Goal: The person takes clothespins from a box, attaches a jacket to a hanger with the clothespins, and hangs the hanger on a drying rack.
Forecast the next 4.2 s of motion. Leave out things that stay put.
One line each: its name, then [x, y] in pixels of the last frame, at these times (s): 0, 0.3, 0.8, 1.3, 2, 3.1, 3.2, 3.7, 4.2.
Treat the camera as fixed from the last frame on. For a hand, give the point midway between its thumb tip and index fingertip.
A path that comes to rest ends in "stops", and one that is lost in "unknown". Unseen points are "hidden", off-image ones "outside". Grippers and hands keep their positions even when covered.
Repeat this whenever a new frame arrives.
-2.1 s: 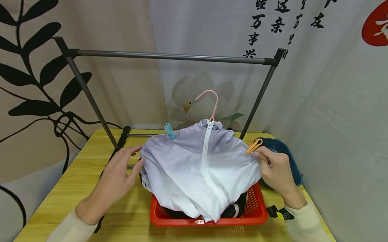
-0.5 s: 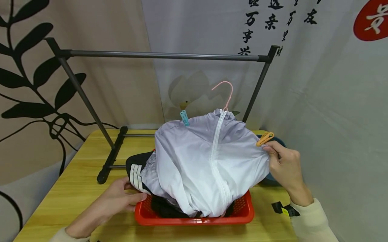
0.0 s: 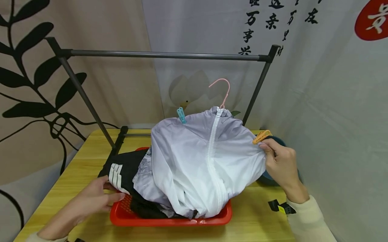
lavender-white jacket pinned on pink hanger: [204, 161] [204, 159] [205, 158] [205, 153] [206, 151] [210, 131] [215, 125] [235, 119] [240, 112]
red plastic basket: [172, 194] [161, 192] [156, 191] stops
black jacket on blue hanger: [135, 182] [128, 182] [149, 186] stops
left hand: [120, 189] [109, 191] [95, 181] [174, 184] [191, 177] [174, 131] [180, 128] [214, 127] [211, 124]
right hand: [256, 146] [257, 144] [260, 144] [258, 143] [252, 143] [259, 138] [264, 134] [280, 127] [281, 121]

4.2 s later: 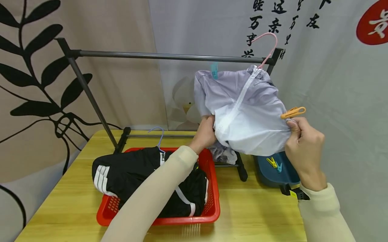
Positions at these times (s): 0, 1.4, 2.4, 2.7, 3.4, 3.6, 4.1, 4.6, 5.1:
lavender-white jacket pinned on pink hanger: [244, 113] [239, 124] [238, 126] [236, 122] [225, 119] [223, 122] [222, 128] stops
left hand: [215, 125] [83, 83] [89, 89] stops
right hand: [284, 122] [282, 128] [280, 128] [279, 122] [260, 111] [255, 112] [252, 118] [259, 120] [249, 139]

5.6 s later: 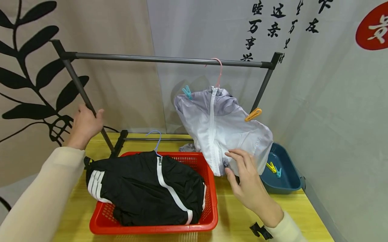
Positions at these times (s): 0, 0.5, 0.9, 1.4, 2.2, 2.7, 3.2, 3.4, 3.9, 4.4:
black jacket on blue hanger: [149, 188] [149, 188] [149, 188] [151, 185] [158, 170] [160, 166] [161, 162] [164, 161] [168, 164] [175, 157]
left hand: [89, 109] [119, 145] [125, 162] [124, 155] [119, 130] [120, 124] [118, 118] [119, 114] [125, 115] [115, 120]
right hand: [222, 161] [212, 170] [205, 178] [200, 183] [210, 156] [218, 147] [220, 154] [221, 154] [224, 152] [236, 150]

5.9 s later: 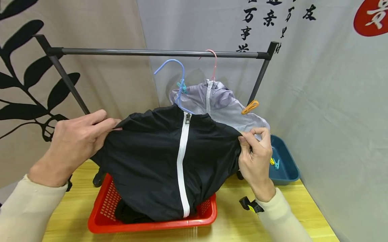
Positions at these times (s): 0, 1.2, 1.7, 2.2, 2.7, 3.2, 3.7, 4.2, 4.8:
black jacket on blue hanger: [168, 160] [166, 161] [168, 164] [168, 165] [165, 165] [164, 165] [165, 166] stops
left hand: [112, 127] [107, 125] [124, 129] [116, 138] [109, 141] [106, 144] [106, 145] [106, 148] [105, 150]
right hand: [234, 135] [234, 141] [232, 143] [237, 138] [272, 128] [271, 136] [264, 150] [262, 157] [265, 159]

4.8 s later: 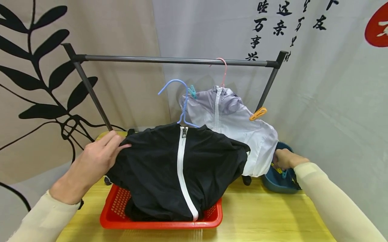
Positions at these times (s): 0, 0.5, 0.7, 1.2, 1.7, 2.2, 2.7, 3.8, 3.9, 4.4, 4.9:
black jacket on blue hanger: [175, 169] [176, 170] [176, 170] [178, 171] [176, 172] [178, 173] [177, 173] [179, 175] [179, 175] [178, 177] [180, 178]
yellow clothespin: [277, 168] [278, 163] [280, 159] [287, 153] [292, 147] [274, 147] [248, 146] [193, 149] [190, 147] [171, 145] [161, 146]
left hand: [120, 149] [122, 150] [122, 150] [124, 150] [126, 152] [127, 153] [125, 152] [129, 155] [129, 155] [132, 156] [134, 157]
right hand: [272, 166] [274, 162] [275, 157] [282, 148] [293, 141] [272, 140] [246, 143] [187, 152] [183, 150] [161, 148] [153, 145]

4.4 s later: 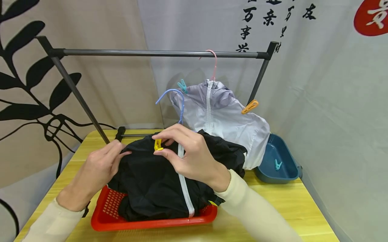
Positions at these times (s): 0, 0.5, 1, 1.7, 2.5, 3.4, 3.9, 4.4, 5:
yellow clothespin: [158, 144] [147, 145] [142, 145] [135, 145] [133, 141] [128, 141] [128, 140] [126, 141] [123, 142]
right hand: [151, 147] [142, 143] [138, 141] [127, 144] [150, 170] [192, 155] [221, 146] [265, 131] [274, 133]

